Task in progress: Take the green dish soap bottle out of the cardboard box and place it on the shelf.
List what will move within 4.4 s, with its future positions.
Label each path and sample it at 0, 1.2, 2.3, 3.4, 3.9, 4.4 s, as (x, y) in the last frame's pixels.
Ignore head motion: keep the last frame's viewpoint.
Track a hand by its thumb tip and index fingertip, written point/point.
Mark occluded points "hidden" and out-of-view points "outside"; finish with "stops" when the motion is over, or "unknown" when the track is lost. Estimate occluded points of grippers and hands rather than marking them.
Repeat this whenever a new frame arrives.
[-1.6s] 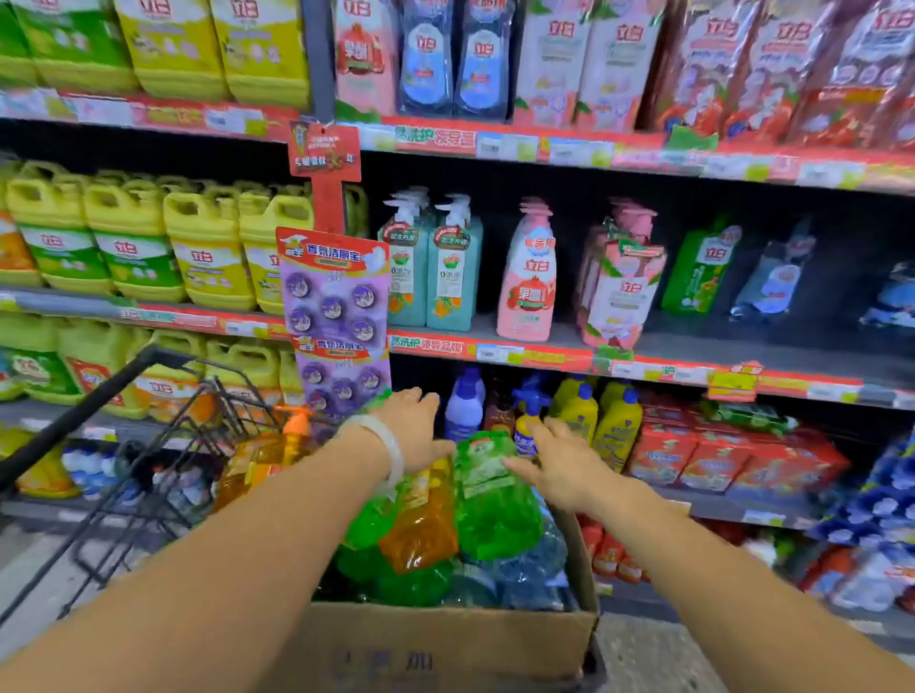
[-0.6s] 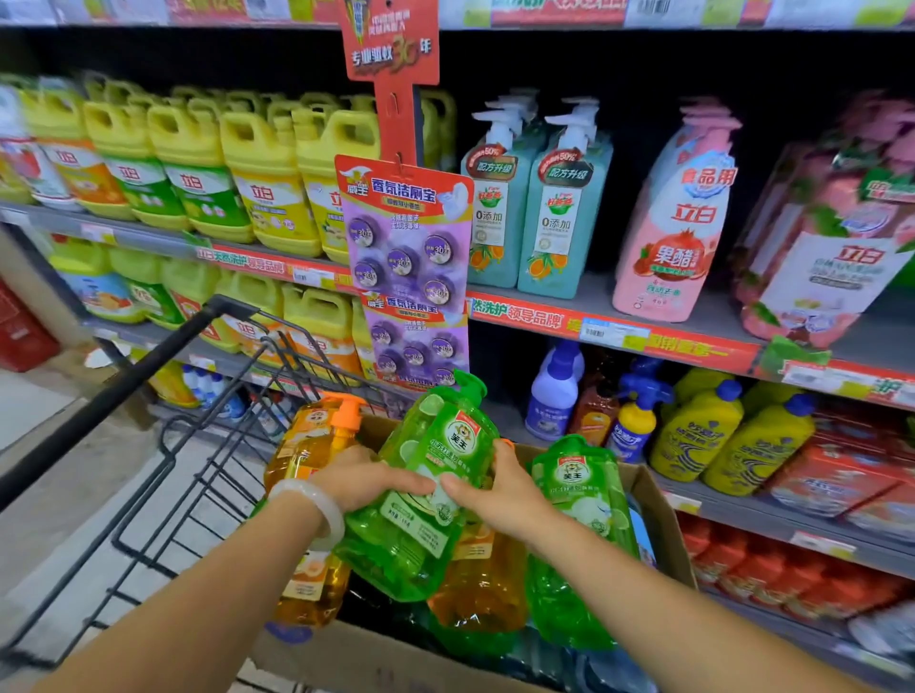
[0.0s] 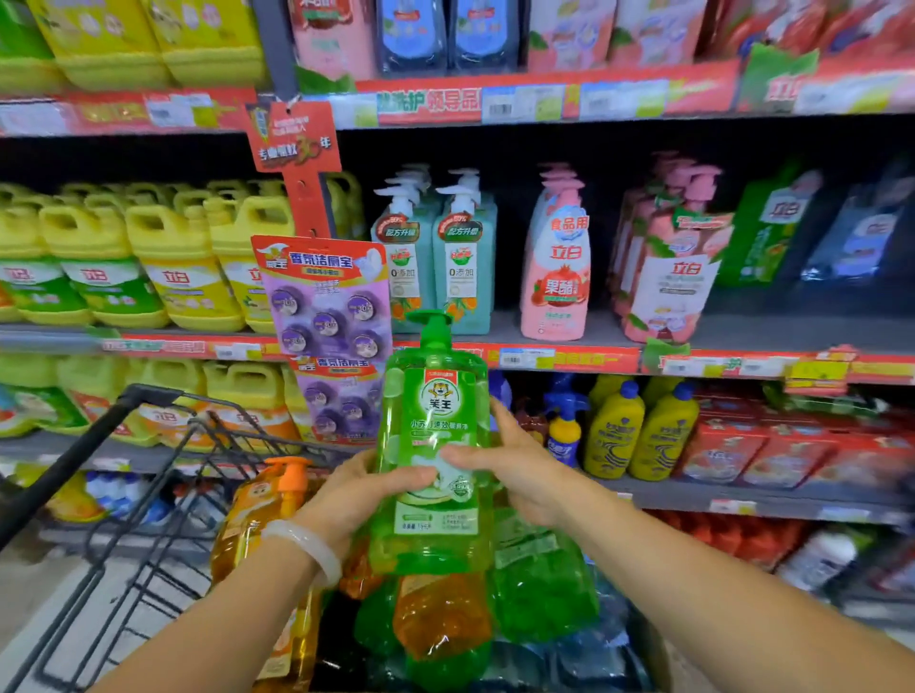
green dish soap pump bottle: (435, 457) outside outside outside outside outside
left hand: (435, 484)/(435, 457) outside outside outside outside outside
right hand: (441, 458)/(465, 396) outside outside outside outside outside

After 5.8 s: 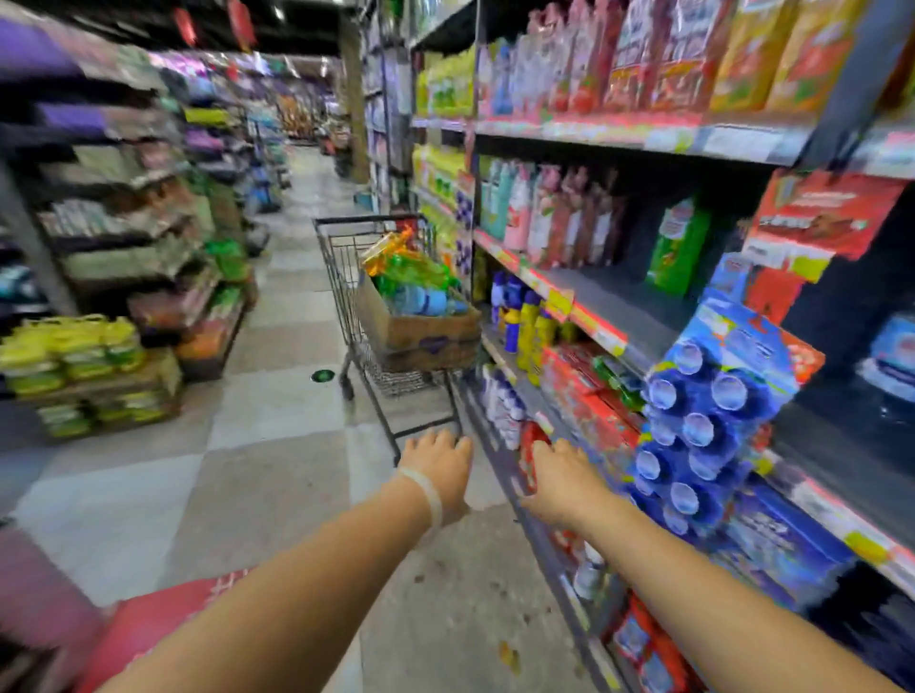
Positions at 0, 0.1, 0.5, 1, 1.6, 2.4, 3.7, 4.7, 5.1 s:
green dish soap pump bottle: (417, 273) (417, 273) (417, 273) (417, 273) (417, 273) (413, 271) (413, 271) (512, 433) outside
left hand: (470, 500)/(463, 437) (450, 463)/(442, 415) (423, 360)/(415, 325) (410, 310)/(405, 290) (412, 255)/(407, 242) (419, 256)/(428, 257) (407, 267)/(414, 266) (470, 411)/(527, 418) outside
right hand: (517, 498)/(538, 462) (494, 457)/(511, 421) (466, 347)/(475, 325) (435, 302)/(442, 289) (430, 265)/(436, 256) (423, 265)/(433, 274) (403, 266)/(421, 275) (475, 432)/(527, 441) outside

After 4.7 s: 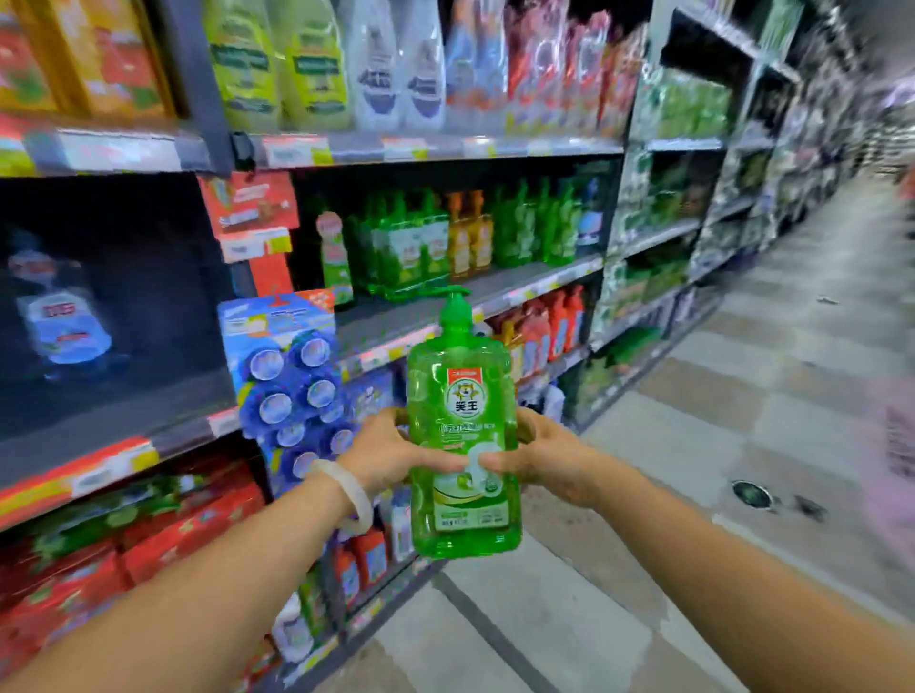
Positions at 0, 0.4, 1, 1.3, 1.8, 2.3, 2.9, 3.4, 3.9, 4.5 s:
green dish soap pump bottle: (463, 440) (565, 319) (586, 250) (558, 226) (540, 223) (550, 221) (556, 220) (556, 219) (559, 217) (564, 214)
left hand: (463, 470)/(439, 432) (568, 338)/(545, 315) (592, 267)/(564, 258) (563, 246)/(535, 233) (541, 247)/(516, 230) (549, 248)/(520, 234) stops
right hand: (480, 466)/(473, 422) (575, 342)/(571, 315) (593, 270)/(587, 248) (563, 247)/(554, 226) (542, 248)/(535, 228) (559, 235)/(565, 228) (557, 242)/(572, 221) stops

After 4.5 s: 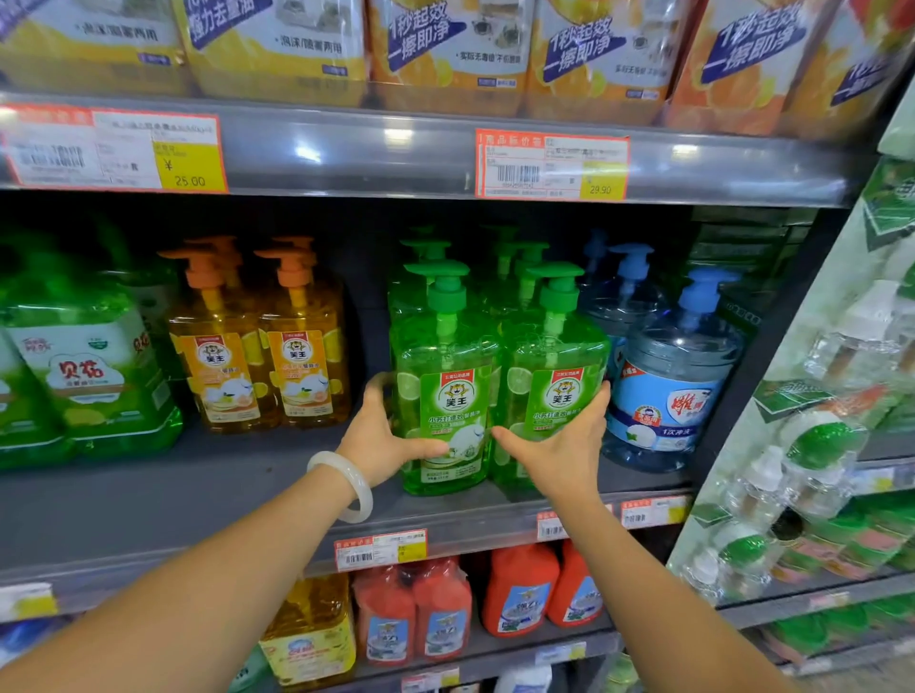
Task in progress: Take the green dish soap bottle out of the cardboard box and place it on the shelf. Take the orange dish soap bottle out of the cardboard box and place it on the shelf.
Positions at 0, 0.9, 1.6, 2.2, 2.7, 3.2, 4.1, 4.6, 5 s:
green dish soap pump bottle: (550, 389) (553, 389) (505, 406) stops
left hand: (447, 449)/(400, 373) (442, 468)/(395, 403) outside unknown
right hand: (495, 430)/(603, 378) (508, 464)/(614, 415) outside unknown

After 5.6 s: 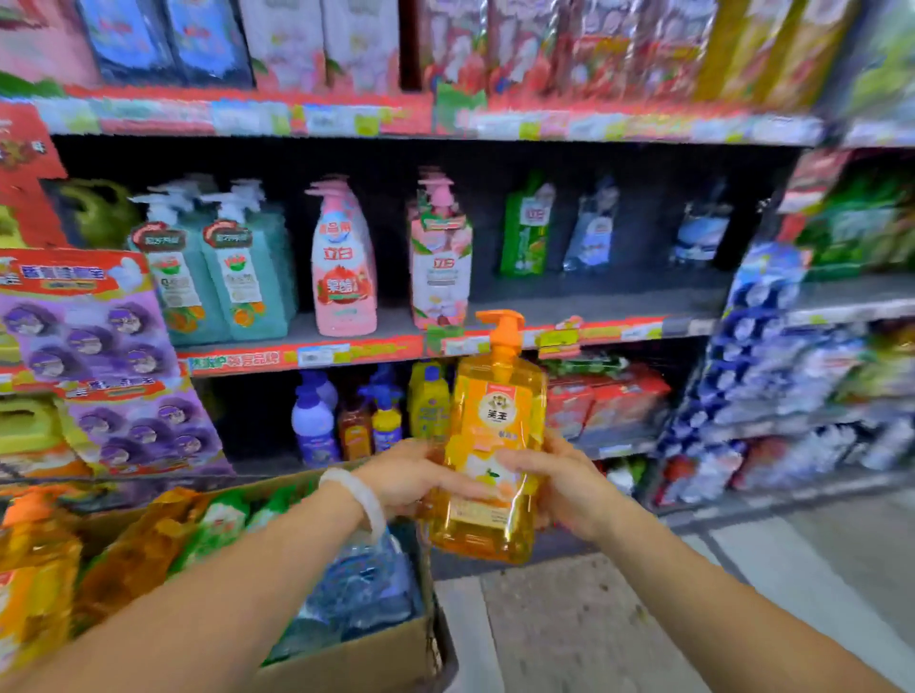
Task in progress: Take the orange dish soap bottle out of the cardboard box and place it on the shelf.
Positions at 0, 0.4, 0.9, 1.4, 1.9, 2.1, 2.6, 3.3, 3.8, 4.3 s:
orange dish soap pump bottle: (489, 450) (760, 455) outside outside outside outside outside (912, 263) (906, 257) (902, 255)
left hand: (481, 498)/(492, 474) (824, 515)/(786, 469) outside outside outside outside outside outside outside outside
right hand: (489, 472)/(492, 433) (805, 477)/(789, 438) outside outside outside outside outside outside outside outside

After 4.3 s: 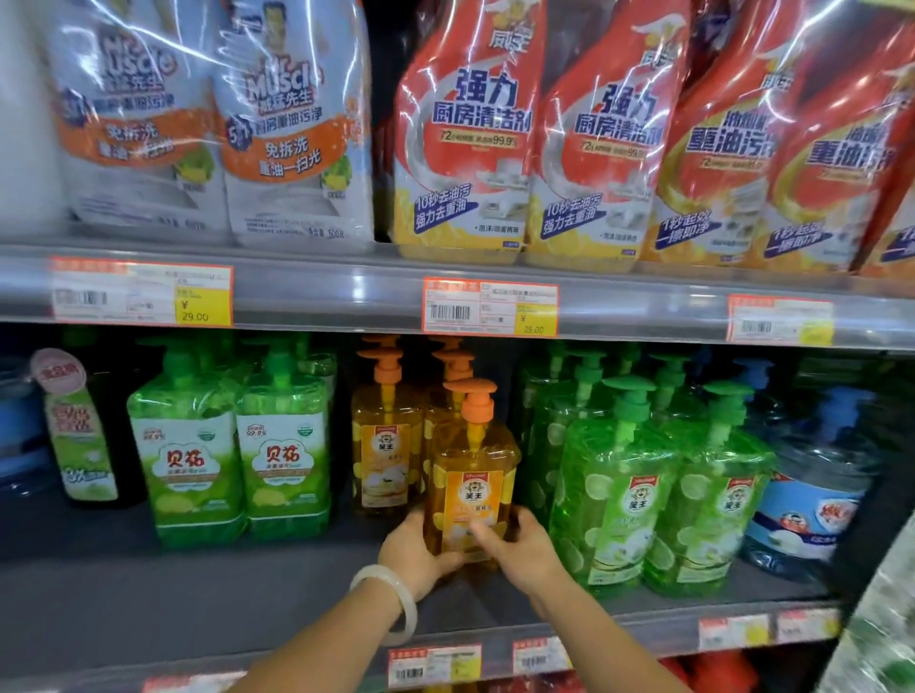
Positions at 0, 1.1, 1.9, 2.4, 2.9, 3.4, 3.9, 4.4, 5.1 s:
right hand: (470, 524)/(490, 509) outside unknown

